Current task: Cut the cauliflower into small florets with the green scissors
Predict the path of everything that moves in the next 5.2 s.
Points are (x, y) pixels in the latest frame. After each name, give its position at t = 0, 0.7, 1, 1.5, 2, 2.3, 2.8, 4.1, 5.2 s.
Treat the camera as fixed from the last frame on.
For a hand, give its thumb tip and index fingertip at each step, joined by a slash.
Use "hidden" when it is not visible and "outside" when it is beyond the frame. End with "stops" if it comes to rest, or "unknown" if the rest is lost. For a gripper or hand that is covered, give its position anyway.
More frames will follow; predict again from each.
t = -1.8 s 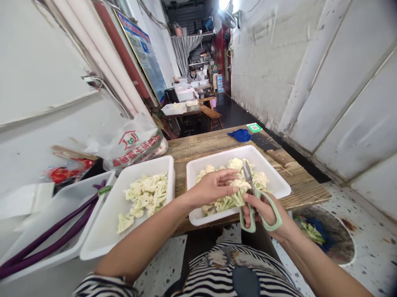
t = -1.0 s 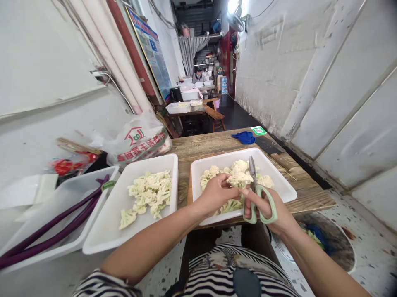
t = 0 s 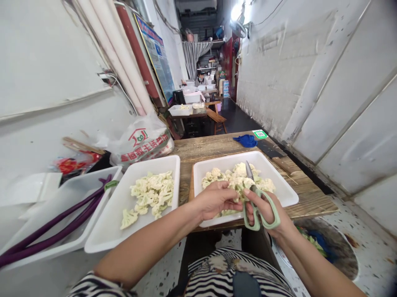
green-handled scissors: (256, 194) (261, 216) (265, 221) (263, 220) (264, 220) (271, 208) (265, 192) (273, 221) (265, 220)
cauliflower floret: (241, 186) (227, 180) (229, 179) (231, 180) (228, 183) (227, 185) (244, 192) (228, 175) (237, 183)
left hand: (243, 197)/(239, 193) (232, 182)/(223, 174) (235, 183)/(228, 172) (244, 189)/(238, 180) (233, 188)/(229, 182) (229, 191)/(229, 178) (241, 202)/(244, 188) (228, 172)/(223, 173) (239, 182)/(242, 178)
right hand: (242, 191)/(250, 212) (261, 216)/(251, 225) (257, 225)/(258, 236) (254, 219)/(259, 237) (253, 224)/(264, 235) (272, 205)/(261, 215) (253, 198)/(258, 193) (277, 225)/(262, 231) (259, 224)/(262, 241)

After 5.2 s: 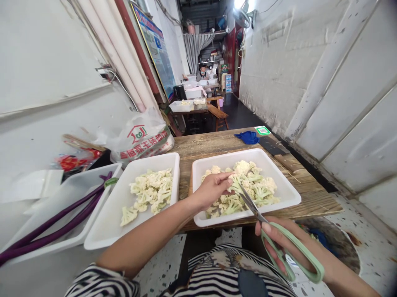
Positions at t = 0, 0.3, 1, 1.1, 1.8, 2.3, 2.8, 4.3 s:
green-handled scissors: (265, 223) (265, 221) (268, 225) (266, 224) (262, 191) (259, 193) (259, 190) (286, 185)
cauliflower floret: (236, 182) (236, 181) (238, 183) (239, 186) (245, 185) (246, 189) (246, 185) hidden
left hand: (238, 181)/(241, 177) (237, 180)/(241, 176) (239, 182)/(243, 178) (239, 183)/(243, 180) (242, 181)/(240, 176) (245, 194)/(254, 197) (238, 197)/(248, 196) (231, 179)/(234, 172)
right hand: (258, 227)/(260, 244) (257, 225)/(269, 242) (255, 233)/(272, 245) (251, 229)/(266, 244) (248, 189)/(257, 207) (246, 198)/(256, 212) (246, 196)/(258, 207) (276, 186)/(270, 186)

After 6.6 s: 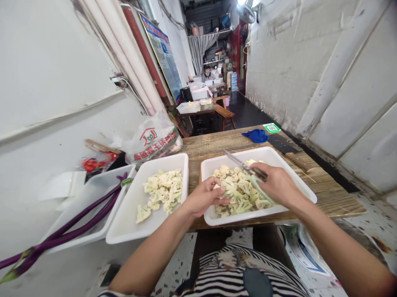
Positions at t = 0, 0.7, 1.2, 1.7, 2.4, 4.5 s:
green-handled scissors: (253, 173) (268, 231) (266, 232) (265, 236) (270, 239) hidden
cauliflower floret: (220, 188) (225, 173) (227, 178) (228, 179) (233, 186) hidden
left hand: (229, 187)/(218, 188) (229, 183)/(219, 167) (231, 189)/(219, 171) (232, 191)/(220, 172) (231, 196)/(227, 177) (250, 183)/(253, 185)
right hand: (256, 178)/(250, 169) (268, 250)/(255, 229) (259, 246)/(247, 222) (261, 251)/(249, 223) (258, 247)/(243, 223) unknown

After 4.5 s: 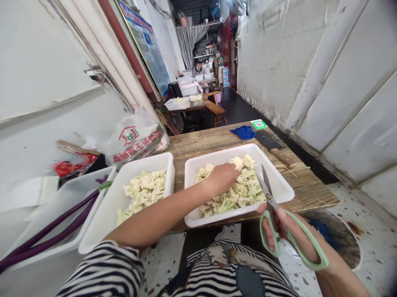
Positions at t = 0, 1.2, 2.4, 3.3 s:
cauliflower floret: (236, 165) (217, 176) (218, 174) (220, 176)
left hand: (233, 180)/(235, 182) (222, 179)/(218, 182) (218, 179)/(216, 181) (223, 183)/(217, 185)

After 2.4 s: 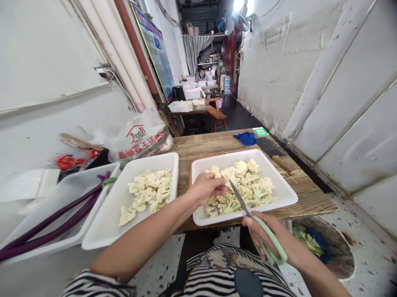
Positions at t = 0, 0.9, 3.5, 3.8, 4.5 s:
green-handled scissors: (251, 217) (255, 216) (295, 192) (295, 197) (295, 209)
cauliflower floret: (227, 176) (229, 178) (143, 177) hidden hidden
cauliflower floret: (252, 167) (252, 167) (252, 167) (252, 167) (248, 159)
left hand: (227, 180)/(225, 182) (231, 184)/(226, 185) (155, 175)/(146, 171) (211, 167)/(208, 158) (248, 157)/(250, 158)
right hand: (242, 218)/(251, 234) (249, 217)/(250, 234) (284, 193)/(277, 192) unknown

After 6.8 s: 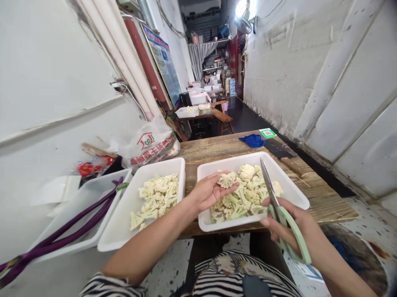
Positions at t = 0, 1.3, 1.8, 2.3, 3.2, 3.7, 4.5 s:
green-handled scissors: (277, 206) (257, 176) (246, 184) (263, 192) (298, 209) (283, 212) (259, 218)
cauliflower floret: (228, 180) (208, 176) (195, 190) (160, 176) hidden hidden hidden
cauliflower floret: (247, 172) (247, 172) (247, 172) (247, 172) (248, 164) (225, 168) (231, 177)
left hand: (222, 174)/(229, 171) (213, 172)/(212, 174) (206, 189)/(208, 182) (170, 173)/(168, 168) (250, 165)/(245, 162) (217, 157)/(227, 162) (223, 170)/(232, 167)
right hand: (260, 217)/(260, 207) (241, 183)/(245, 179) (235, 191)/(238, 193) unknown

